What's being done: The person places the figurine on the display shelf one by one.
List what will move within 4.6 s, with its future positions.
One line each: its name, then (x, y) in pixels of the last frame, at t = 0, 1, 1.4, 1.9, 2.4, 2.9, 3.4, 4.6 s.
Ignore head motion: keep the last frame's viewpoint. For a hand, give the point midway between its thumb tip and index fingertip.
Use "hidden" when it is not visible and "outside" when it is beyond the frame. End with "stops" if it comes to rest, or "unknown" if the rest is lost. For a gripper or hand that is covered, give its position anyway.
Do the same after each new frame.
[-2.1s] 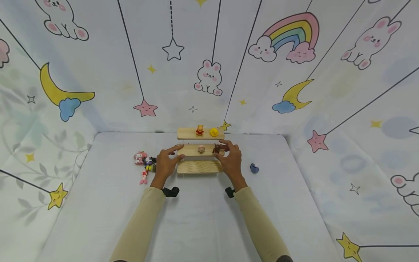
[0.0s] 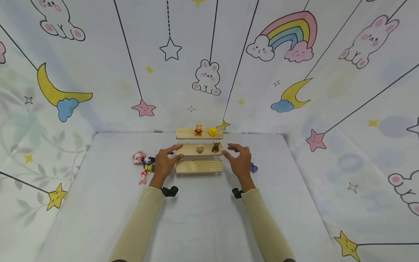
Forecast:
small blue figurine: (254, 167) (252, 167) (251, 167) (254, 168) (245, 154) (229, 149) (223, 153) (218, 164)
right hand: (226, 148) (256, 162) (254, 166) (255, 170) (246, 156) (231, 150) (224, 156) (218, 167)

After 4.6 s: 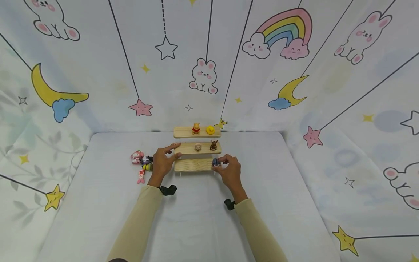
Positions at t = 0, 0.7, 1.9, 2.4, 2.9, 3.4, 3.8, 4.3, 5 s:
left hand: (182, 149) (181, 149) (174, 148) (151, 148) (137, 152) (136, 154) (138, 154) (138, 156) (135, 153)
right hand: (216, 165) (222, 157) (219, 146) stops

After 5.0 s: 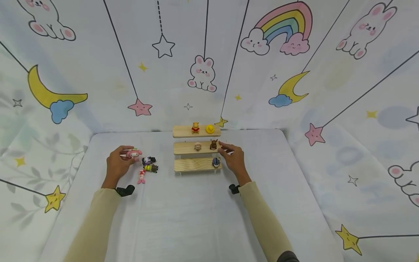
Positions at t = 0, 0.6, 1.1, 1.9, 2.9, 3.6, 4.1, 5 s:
pink figurine with green and white hat: (134, 154) (145, 136) (154, 132) (169, 126) (178, 128) stops
left hand: (135, 153) (147, 137) (157, 132) (172, 126) (182, 128) (178, 129) (179, 128) (170, 129)

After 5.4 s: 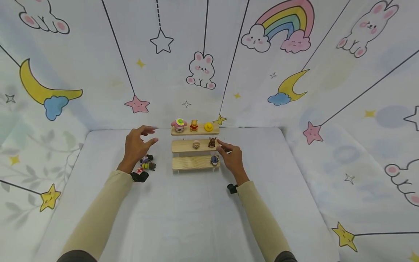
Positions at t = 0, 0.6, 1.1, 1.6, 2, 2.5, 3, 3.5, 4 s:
purple, white and black figurine: (147, 158) (147, 158) (147, 158) (147, 158) (148, 155) (150, 153) (152, 153) (153, 152) (156, 152)
left hand: (156, 134) (146, 149) (145, 156) (145, 158) (147, 154) (151, 150) (154, 151) (155, 152) (157, 151)

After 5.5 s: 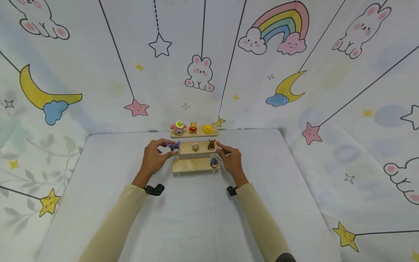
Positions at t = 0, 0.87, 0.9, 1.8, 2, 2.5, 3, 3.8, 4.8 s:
left hand: (176, 148) (181, 148) (181, 148) (182, 147) (183, 147) (173, 148) (152, 154) (151, 166) (149, 166)

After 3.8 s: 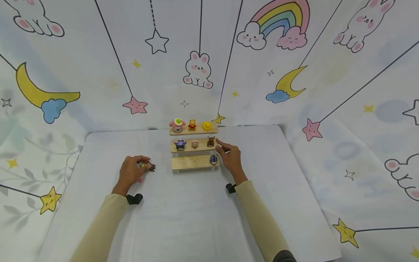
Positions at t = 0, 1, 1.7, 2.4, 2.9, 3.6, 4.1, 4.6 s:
yellow and brown figurine: (148, 166) (151, 169) (151, 170) (149, 168) (151, 163) (167, 158) (183, 159) (192, 159)
left hand: (150, 164) (149, 164) (149, 169) (149, 168) (154, 162) (170, 157) (185, 157) (194, 158)

